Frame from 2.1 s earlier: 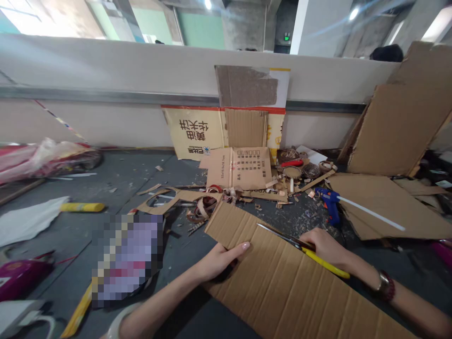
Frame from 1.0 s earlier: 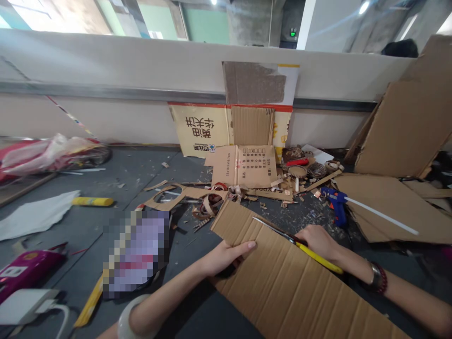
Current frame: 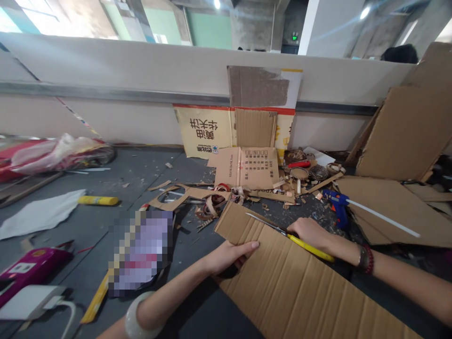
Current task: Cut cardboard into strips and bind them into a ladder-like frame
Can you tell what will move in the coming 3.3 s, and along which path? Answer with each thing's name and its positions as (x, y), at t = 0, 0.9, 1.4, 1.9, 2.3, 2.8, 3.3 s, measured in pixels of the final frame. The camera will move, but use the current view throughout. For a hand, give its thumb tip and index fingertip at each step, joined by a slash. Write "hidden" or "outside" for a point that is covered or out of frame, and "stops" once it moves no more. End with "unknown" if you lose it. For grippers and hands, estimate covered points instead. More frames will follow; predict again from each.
notched brown cardboard sheet: (298, 284) (297, 285) (297, 286) (288, 287) (284, 282) (279, 279) (278, 279)
yellow and red handled scissors: (288, 234) (281, 231) (280, 229) (279, 231) (274, 229) (270, 223) (274, 222)
right hand: (288, 236)/(291, 241) (282, 233)/(287, 238) (281, 236)/(284, 240) (278, 235)/(286, 239) (273, 231)/(280, 235) (272, 227)/(276, 233) (271, 231)/(280, 234)

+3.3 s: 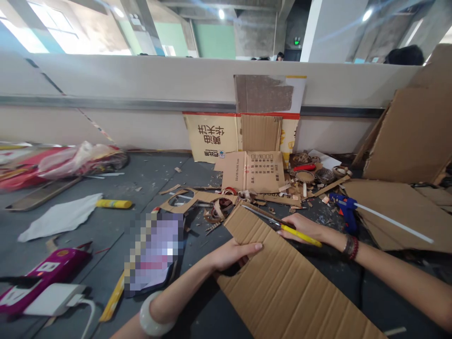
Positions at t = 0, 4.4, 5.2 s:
notched brown cardboard sheet: (286, 282) (290, 260) (292, 264)
yellow and red handled scissors: (280, 225) (374, 180) (333, 190)
left hand: (261, 247)/(259, 252) (184, 177)/(189, 175) (275, 227)/(270, 223)
right hand: (278, 235)/(287, 238) (369, 190)/(386, 193) (330, 200)/(341, 205)

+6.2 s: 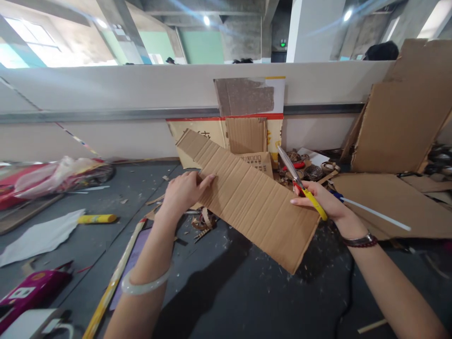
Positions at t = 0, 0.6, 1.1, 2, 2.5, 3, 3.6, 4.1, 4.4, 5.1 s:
notched brown cardboard sheet: (244, 198) (194, 191) (172, 181) (187, 187) (185, 187) stops
yellow and red handled scissors: (300, 183) (292, 200) (291, 204) (289, 209) (284, 211) stops
right hand: (291, 203)/(298, 197) (290, 210)/(299, 206) unknown

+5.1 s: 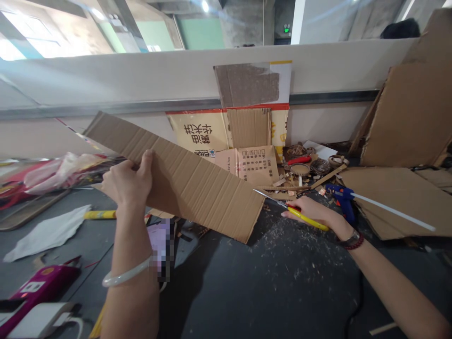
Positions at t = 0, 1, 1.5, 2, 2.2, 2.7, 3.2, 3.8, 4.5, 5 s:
notched brown cardboard sheet: (184, 183) (180, 182) (179, 179) (188, 186) (190, 187) (191, 186) (193, 182) (198, 179) (204, 189) (200, 181)
yellow and red handled scissors: (287, 207) (291, 205) (291, 206) (288, 208) (287, 209) (287, 207) (291, 204) (296, 204) (293, 205) (298, 204)
left hand: (151, 154)/(139, 170) (140, 149)/(135, 168) (136, 146)/(131, 164) (147, 148)/(143, 168) (151, 150)/(146, 171) (152, 151)/(147, 172) (156, 149)/(150, 169) (158, 147)/(156, 169) (163, 153)/(158, 173) (162, 146)/(158, 168)

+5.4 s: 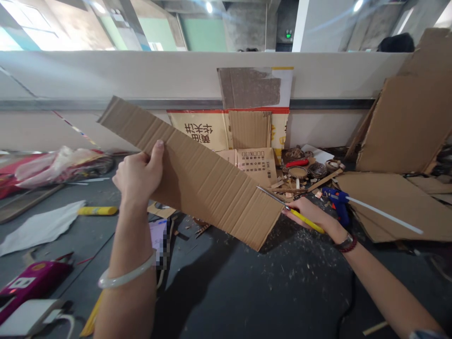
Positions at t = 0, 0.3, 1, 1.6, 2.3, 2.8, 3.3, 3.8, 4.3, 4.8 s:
notched brown cardboard sheet: (198, 179) (198, 183) (211, 185) (210, 178) (207, 182) (212, 185) (211, 176) (212, 152) (215, 194) (208, 202)
yellow and red handled scissors: (288, 207) (286, 208) (291, 207) (291, 205) (287, 206) (290, 207) (292, 205) (294, 202) (299, 233) (302, 239)
left hand: (162, 145)/(158, 169) (164, 148)/(159, 170) (178, 149)/(171, 171) (176, 149)/(173, 169) (176, 151)/(168, 174) (182, 151)/(172, 174) (184, 149)/(177, 173) (186, 154)/(163, 147) (231, 228)/(233, 220) (236, 242)/(238, 237)
right hand: (284, 213)/(289, 218) (282, 215)/(290, 219) (287, 214)/(290, 217) (287, 212)/(290, 216) (285, 212)/(290, 216) (288, 213)/(290, 214) (291, 209)/(295, 212) (285, 206)/(290, 212) (291, 237)/(296, 245) (294, 244)/(297, 252)

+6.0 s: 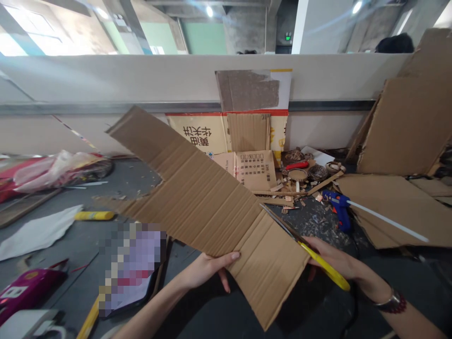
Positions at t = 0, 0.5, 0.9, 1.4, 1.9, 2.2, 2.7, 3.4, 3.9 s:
notched brown cardboard sheet: (215, 212) (222, 220) (221, 215) (225, 217) (221, 215) (220, 214) (223, 214) (222, 214) (228, 219)
yellow and red handled scissors: (301, 243) (304, 247) (303, 248) (303, 249) (306, 251) (304, 251) (302, 248) stops
right hand: (303, 261)/(288, 251) (303, 261)/(304, 263) stops

